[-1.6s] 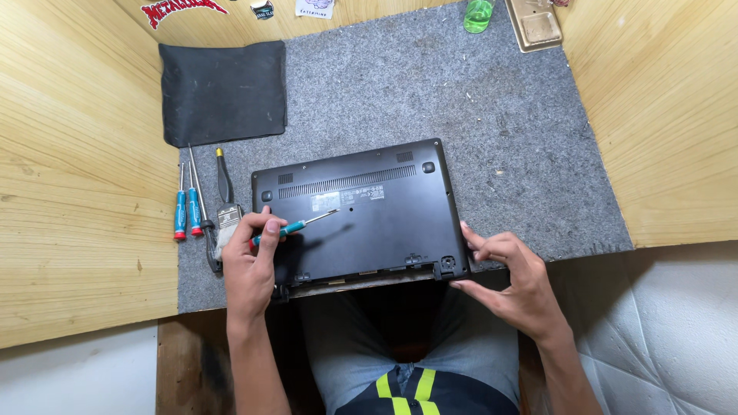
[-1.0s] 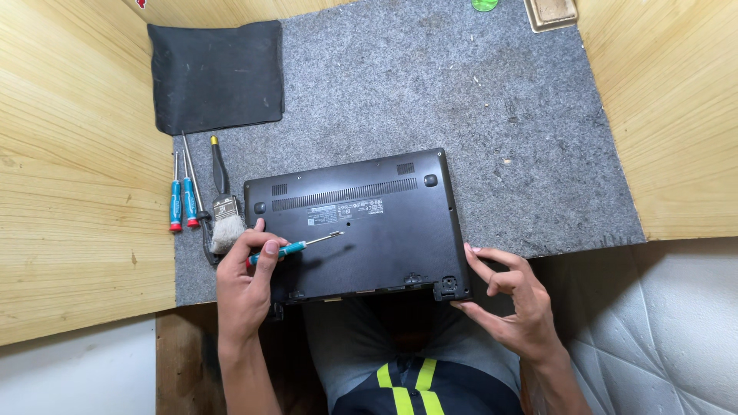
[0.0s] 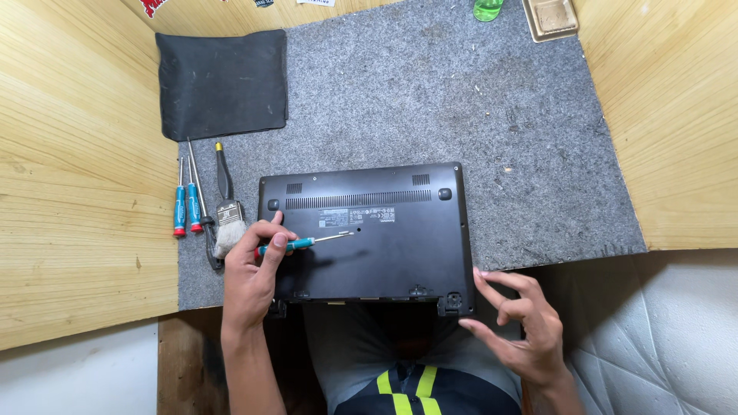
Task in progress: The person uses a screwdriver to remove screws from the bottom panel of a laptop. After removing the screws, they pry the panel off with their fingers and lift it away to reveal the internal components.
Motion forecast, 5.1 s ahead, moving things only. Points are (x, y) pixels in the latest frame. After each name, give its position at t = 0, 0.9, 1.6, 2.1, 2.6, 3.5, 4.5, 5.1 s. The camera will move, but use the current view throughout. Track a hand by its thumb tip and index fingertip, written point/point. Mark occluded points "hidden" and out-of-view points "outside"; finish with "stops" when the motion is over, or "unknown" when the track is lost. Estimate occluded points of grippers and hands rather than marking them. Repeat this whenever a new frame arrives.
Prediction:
black laptop: (364, 234) (376, 246) (380, 231) (383, 224) (395, 233) (400, 216) (408, 214) (416, 217)
teal screwdriver with red cap: (303, 243) (308, 217) (299, 224) (285, 205) (272, 223) (234, 246) (227, 255) (228, 286)
left hand: (282, 233)/(292, 242) (292, 202)/(296, 210) (276, 213)/(289, 221) (261, 207)/(282, 205) (240, 219)/(270, 229) (187, 255)/(248, 238) (179, 264)/(240, 234) (176, 298)/(248, 264)
right hand: (460, 322)/(498, 323) (447, 367)/(477, 377) (491, 293)/(487, 277) (488, 270)/(506, 227) (500, 299)/(513, 263) (521, 272)/(536, 233) (527, 283)/(554, 246) (542, 261)/(557, 224)

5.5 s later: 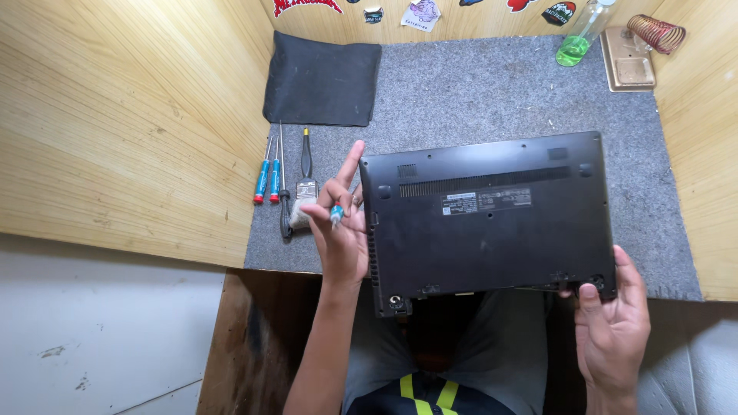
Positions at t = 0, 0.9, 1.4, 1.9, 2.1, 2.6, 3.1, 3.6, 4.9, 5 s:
black laptop: (489, 220) (485, 215) (467, 203) (455, 193) (454, 191) (457, 194) (460, 192) (456, 199) (450, 200) (450, 200)
teal screwdriver with red cap: (337, 216) (355, 283) (391, 307) (422, 306) (434, 309) (445, 305) (444, 282) (445, 278) hidden hidden
left hand: (302, 207)/(347, 216) (320, 277)/(367, 278) (369, 289)/(386, 307) (423, 295)/(390, 301) (440, 305)/(403, 304) (457, 304)/(422, 307) (454, 281)/(424, 281) (441, 274)/(423, 277) (527, 266)/(527, 275) (537, 267)/(533, 276)
right hand: (588, 286)/(616, 249) (594, 218)/(591, 174) (548, 156)/(527, 121) (520, 133)/(497, 105) (515, 130)/(491, 105) (514, 124)/(490, 104) (515, 129)/(494, 106) (509, 134)/(488, 113) stops

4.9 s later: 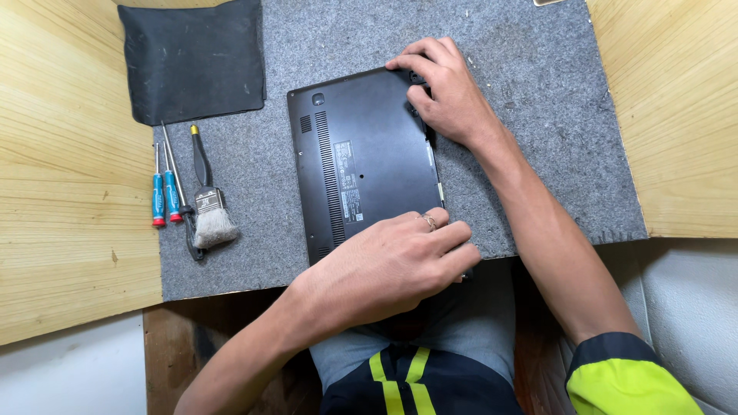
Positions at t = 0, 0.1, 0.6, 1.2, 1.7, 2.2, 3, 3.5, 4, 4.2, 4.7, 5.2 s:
left hand: (444, 256)/(443, 268) (454, 256)/(449, 270) (493, 257)/(486, 281) (475, 268)/(483, 279) (480, 273)/(512, 272) (470, 265)/(483, 268) (503, 270)/(498, 279) (516, 283)/(522, 289) (502, 267)/(521, 279) (512, 281)/(525, 279) (517, 269)/(533, 268) (488, 270)/(526, 263)
right hand: (417, 84)/(388, 65) (417, 84)/(388, 65) (416, 85)/(388, 65) (485, 121)/(468, 110) (493, 289)/(503, 296) (491, 276)/(497, 293) (490, 272)/(505, 289) (503, 271)/(498, 269) (495, 273)/(503, 282) (502, 265)/(509, 282) (501, 268)/(517, 265) (496, 266)/(498, 256)

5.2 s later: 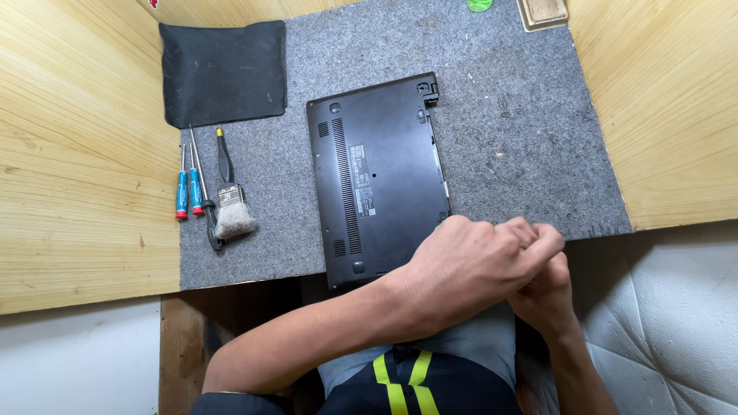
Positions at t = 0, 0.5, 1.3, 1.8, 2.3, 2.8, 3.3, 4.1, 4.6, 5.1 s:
teal screwdriver with red cap: hidden hidden hidden hidden hidden hidden hidden (401, 232) (390, 239) (374, 275)
left hand: (491, 251)/(525, 242) (491, 246)/(510, 244) (488, 258)/(529, 248) (478, 260)/(525, 255) (469, 257)/(513, 238) (480, 249)/(506, 249) (471, 249)/(510, 250) (393, 238)/(400, 214) (376, 242)/(374, 220) (369, 276)/(356, 272)
right hand: (497, 258)/(499, 248) (487, 261)/(496, 258) (482, 269)/(506, 289) (478, 267)/(491, 277) (473, 267)/(486, 276) (476, 269)/(500, 289) (471, 265)/(498, 285) (470, 274)/(475, 262) (472, 270)/(478, 262) (471, 267)/(476, 254)

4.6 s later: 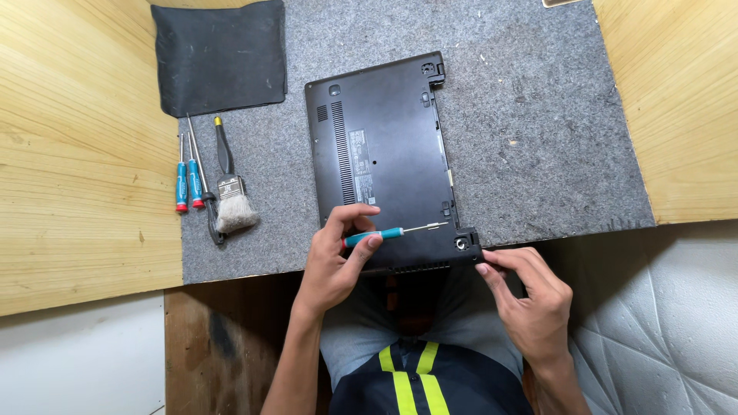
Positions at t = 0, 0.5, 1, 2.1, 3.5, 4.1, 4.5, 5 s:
black laptop: (382, 166) (372, 167) (371, 175) (372, 181) (371, 176) (365, 174) stops
teal screwdriver with red cap: (392, 233) (376, 270) (374, 274) (385, 277) (400, 280) (350, 268) (363, 299) (331, 280)
left hand: (378, 237)/(376, 213) (371, 271)/(357, 267) (340, 284)/(339, 274) (362, 283)/(352, 278) (407, 270)/(380, 270) (357, 272)/(334, 265) (357, 270)/(337, 271) (352, 265)/(326, 279)
right hand: (479, 265)/(485, 257) (477, 261)/(483, 248) (476, 266)/(460, 245) (478, 263)/(468, 241) (477, 254)/(472, 228) (479, 246)/(466, 228) (476, 239)/(464, 222) (475, 240)/(467, 221)

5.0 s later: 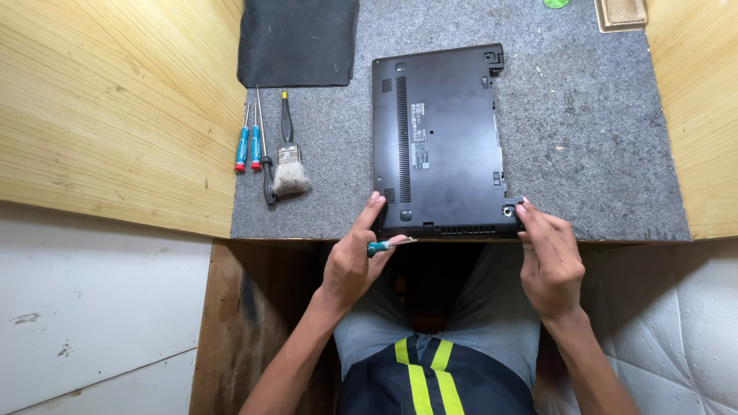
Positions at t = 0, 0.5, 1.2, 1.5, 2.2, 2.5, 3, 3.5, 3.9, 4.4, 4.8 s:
black laptop: (438, 142) (456, 144) (469, 159) (469, 159) (463, 154) (465, 154) (467, 156) (464, 154) stops
teal screwdriver with red cap: (382, 246) (368, 129) (324, 153) (330, 156) stops
left hand: (404, 235)/(378, 244) (396, 147)/(368, 108) (328, 171)/(323, 178) (336, 173)/(314, 152) (387, 214)/(375, 176) (389, 216)/(374, 187) (497, 209)/(511, 181) (530, 212)/(535, 207) (558, 208)/(582, 195) (559, 222)/(586, 200) (534, 232)/(594, 187)
right hand: (522, 227)/(517, 208) (554, 215)/(588, 174) (576, 135)/(582, 107) (570, 140)/(579, 109) (536, 230)/(556, 147) (534, 228)/(559, 148) (538, 225)/(571, 166) (548, 219)/(583, 196) (557, 221)/(594, 199) (563, 227)/(592, 199) (562, 228)/(601, 170)

